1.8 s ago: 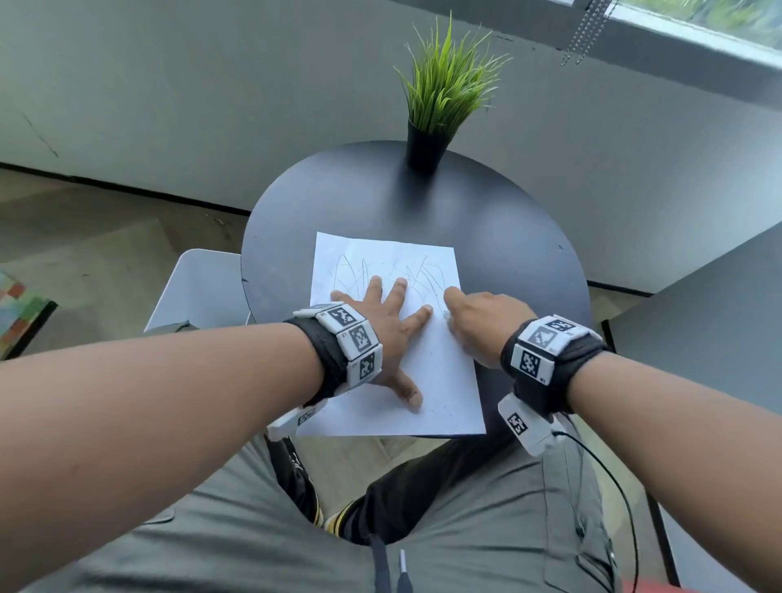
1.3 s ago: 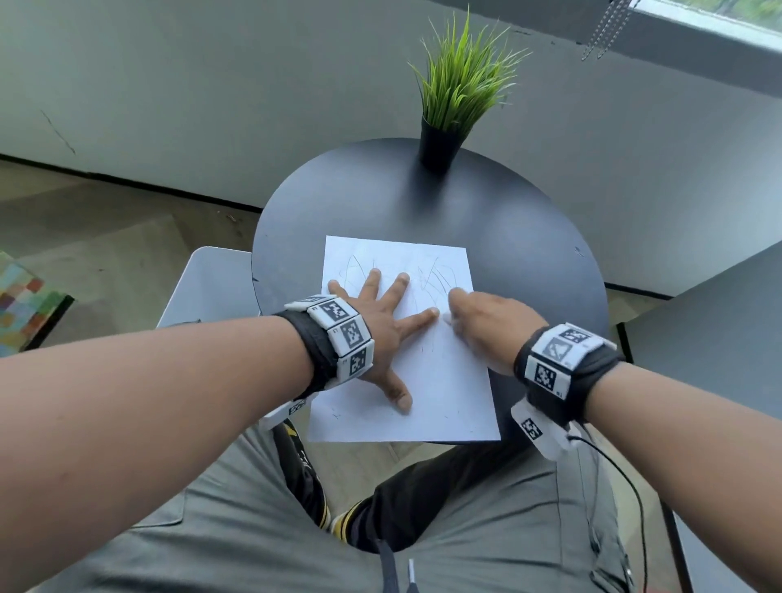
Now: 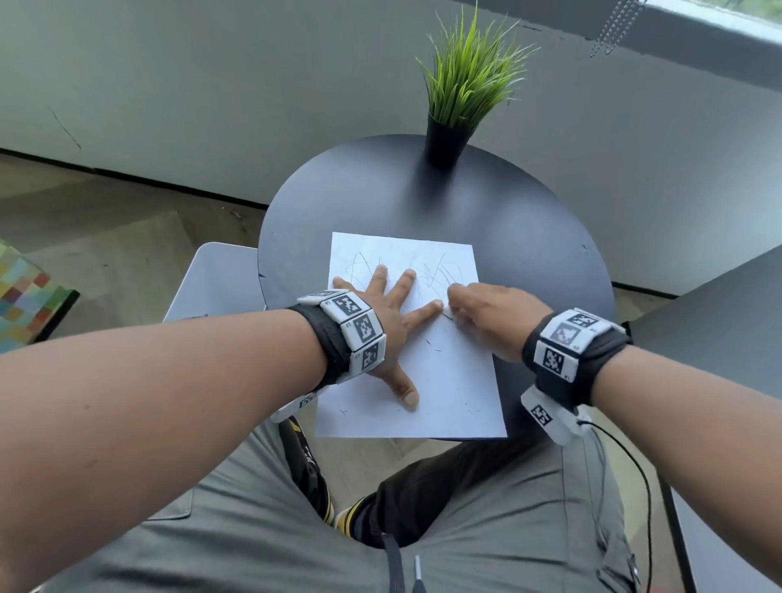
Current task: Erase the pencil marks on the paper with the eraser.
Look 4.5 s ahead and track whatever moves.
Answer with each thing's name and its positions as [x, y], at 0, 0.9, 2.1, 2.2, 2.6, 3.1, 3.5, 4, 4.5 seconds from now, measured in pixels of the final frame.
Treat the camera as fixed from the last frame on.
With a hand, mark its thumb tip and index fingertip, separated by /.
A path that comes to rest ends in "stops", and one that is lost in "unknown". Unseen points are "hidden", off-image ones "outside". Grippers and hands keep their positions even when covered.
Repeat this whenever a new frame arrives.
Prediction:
white paper sheet with pencil marks: [407, 330] [407, 330] [425, 344] [423, 343] [425, 335] stops
small white eraser: [447, 313] [462, 315] [470, 324] [468, 324] [461, 324] [452, 323] [452, 322] [451, 322] [442, 326]
left hand: [419, 407]/[438, 297] [423, 405]/[442, 295] [412, 404]/[426, 301] [417, 405]/[427, 299] [400, 407]/[428, 298] stops
right hand: [458, 313]/[459, 311] [470, 319]/[474, 312] [472, 324]/[487, 326] [436, 366]/[441, 361] [430, 384]/[422, 380] [457, 326]/[463, 323] [436, 389]/[431, 381] [460, 326]/[467, 323] [417, 379]/[420, 374]

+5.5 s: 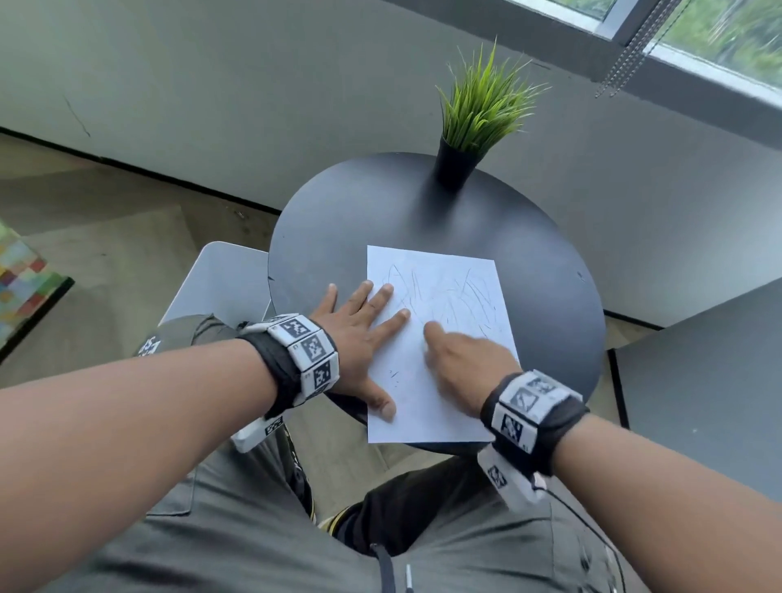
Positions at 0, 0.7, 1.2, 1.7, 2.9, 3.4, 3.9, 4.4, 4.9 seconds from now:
white paper sheet with pencil marks: [440, 342] [440, 342] [440, 342] [440, 342] [448, 349] [454, 373] stops
small white eraser: [426, 348] hidden hidden hidden [469, 347] hidden hidden hidden hidden
left hand: [396, 413]/[403, 306] [399, 413]/[404, 306] [398, 412]/[402, 306] [399, 413]/[403, 307] [401, 379]/[385, 291] [397, 404]/[399, 305] [392, 403]/[405, 301] [393, 406]/[405, 302] [390, 406]/[410, 305]
right hand: [436, 350]/[438, 346] [439, 337]/[442, 335] [418, 376]/[413, 366] [425, 351]/[423, 338] [477, 345]/[483, 347] [427, 382]/[422, 374] [428, 335]/[419, 325] [410, 377]/[407, 368] [417, 341]/[414, 325]

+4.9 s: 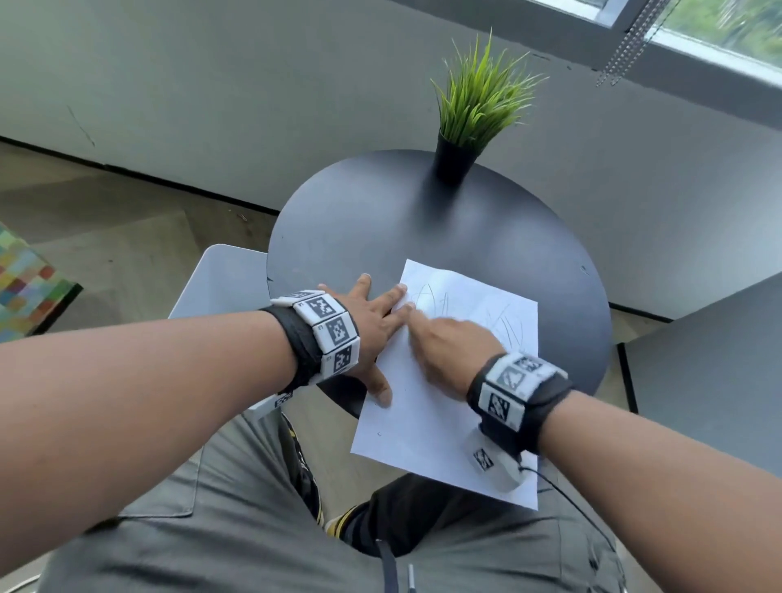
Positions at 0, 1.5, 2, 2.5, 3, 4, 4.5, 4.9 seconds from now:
white paper sheet with pencil marks: [457, 375] [451, 385] [451, 385] [451, 385] [451, 385] [444, 409] [445, 410] [436, 420]
small white eraser: hidden [438, 325] [412, 344] [384, 364] hidden hidden hidden hidden
left hand: [390, 405]/[410, 303] [399, 411]/[419, 308] [399, 407]/[419, 305] [399, 412]/[419, 307] [403, 410]/[419, 305] [397, 394]/[424, 295] [392, 393]/[423, 295] [384, 392]/[429, 300]
right hand: [417, 339]/[413, 323] [451, 332]/[442, 324] [419, 353]/[414, 340] [410, 385]/[398, 371] [461, 335]/[459, 332] [440, 328]/[433, 321] [417, 380]/[407, 373] [435, 345]/[417, 333]

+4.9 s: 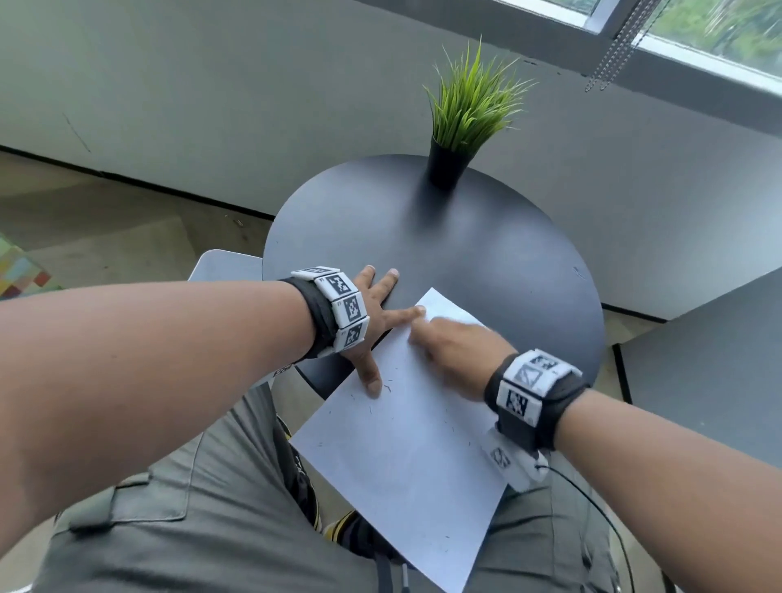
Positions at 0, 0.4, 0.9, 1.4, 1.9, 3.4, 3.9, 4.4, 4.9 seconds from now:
white paper sheet with pencil marks: [431, 422] [431, 424] [433, 423] [433, 423] [435, 422] [420, 421] [417, 422] [408, 420] [409, 421]
left hand: [379, 394]/[424, 303] [379, 398]/[421, 302] [381, 398]/[423, 300] [382, 400]/[420, 303] [382, 404]/[415, 306] [376, 388]/[425, 299] [396, 401]/[425, 303] [380, 400]/[423, 304] [382, 398]/[423, 302]
right hand: [430, 347]/[412, 335] [442, 338]/[428, 328] [436, 326]/[432, 321] [416, 371]/[406, 361] [438, 331]/[436, 322] [434, 358]/[426, 353] [417, 374]/[418, 368] [424, 360]/[420, 355] [439, 349]/[438, 343]

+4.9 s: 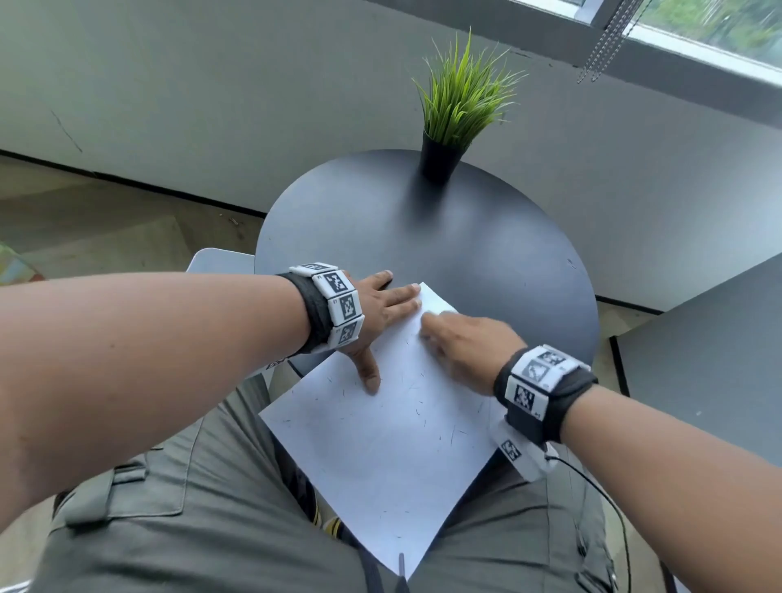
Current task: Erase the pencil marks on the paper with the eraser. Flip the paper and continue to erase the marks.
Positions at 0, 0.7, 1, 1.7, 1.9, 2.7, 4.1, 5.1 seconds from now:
white paper sheet with pencil marks: [404, 415] [404, 415] [404, 415] [396, 413] [391, 413] [393, 418] [396, 418] [402, 387]
small white eraser: hidden hidden hidden [431, 309] [431, 310] [429, 314] hidden [524, 325]
left hand: [376, 392]/[416, 296] [375, 395]/[415, 298] [374, 393]/[415, 298] [368, 393]/[415, 297] [374, 392]/[410, 302] [380, 388]/[420, 289] [381, 391]/[415, 291] [374, 305]/[419, 254]
right hand: [432, 342]/[431, 337] [426, 363]/[420, 359] [429, 348]/[424, 346] [436, 313]/[439, 309] [421, 362]/[408, 358] [431, 316]/[433, 313] [403, 359]/[403, 349] [512, 348]/[511, 331]

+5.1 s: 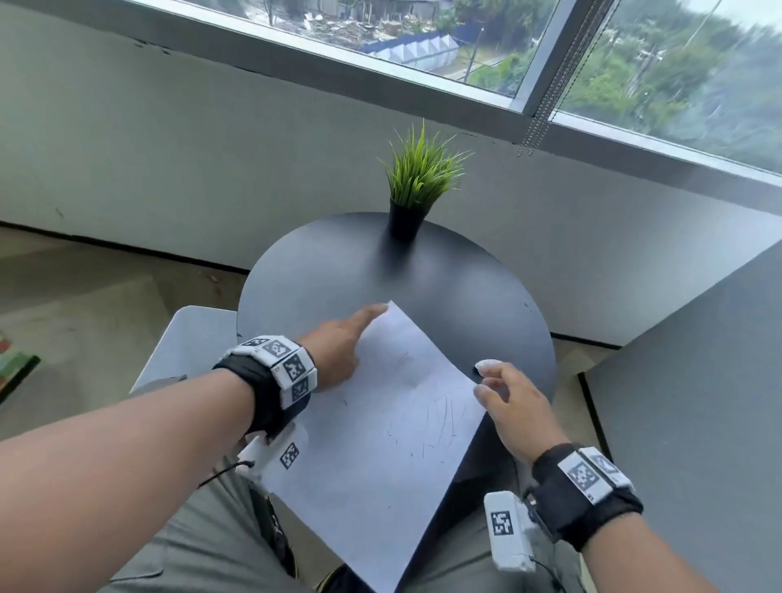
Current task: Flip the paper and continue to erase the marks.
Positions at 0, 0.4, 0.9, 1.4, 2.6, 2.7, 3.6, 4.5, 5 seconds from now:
white paper sheet with pencil marks: [379, 430] [402, 291] [388, 284] [398, 401] [393, 419] stops
small white eraser: [486, 366] [489, 365] [492, 365] [486, 360] [420, 372] [413, 373] hidden hidden [425, 377]
left hand: [350, 353]/[389, 305] [351, 248]/[361, 233] [325, 284]/[328, 279] [327, 366]/[309, 306] [376, 431]/[397, 350] [375, 430]/[396, 350] [373, 436]/[402, 349] [377, 436]/[408, 354] [389, 445]/[408, 360]
right hand: [478, 388]/[476, 371] [464, 325]/[482, 327] [481, 303]/[481, 294] [482, 362]/[484, 358] [398, 414]/[393, 408] [417, 374]/[422, 372] [415, 386]/[418, 384] [404, 416]/[404, 410] [425, 376]/[434, 375]

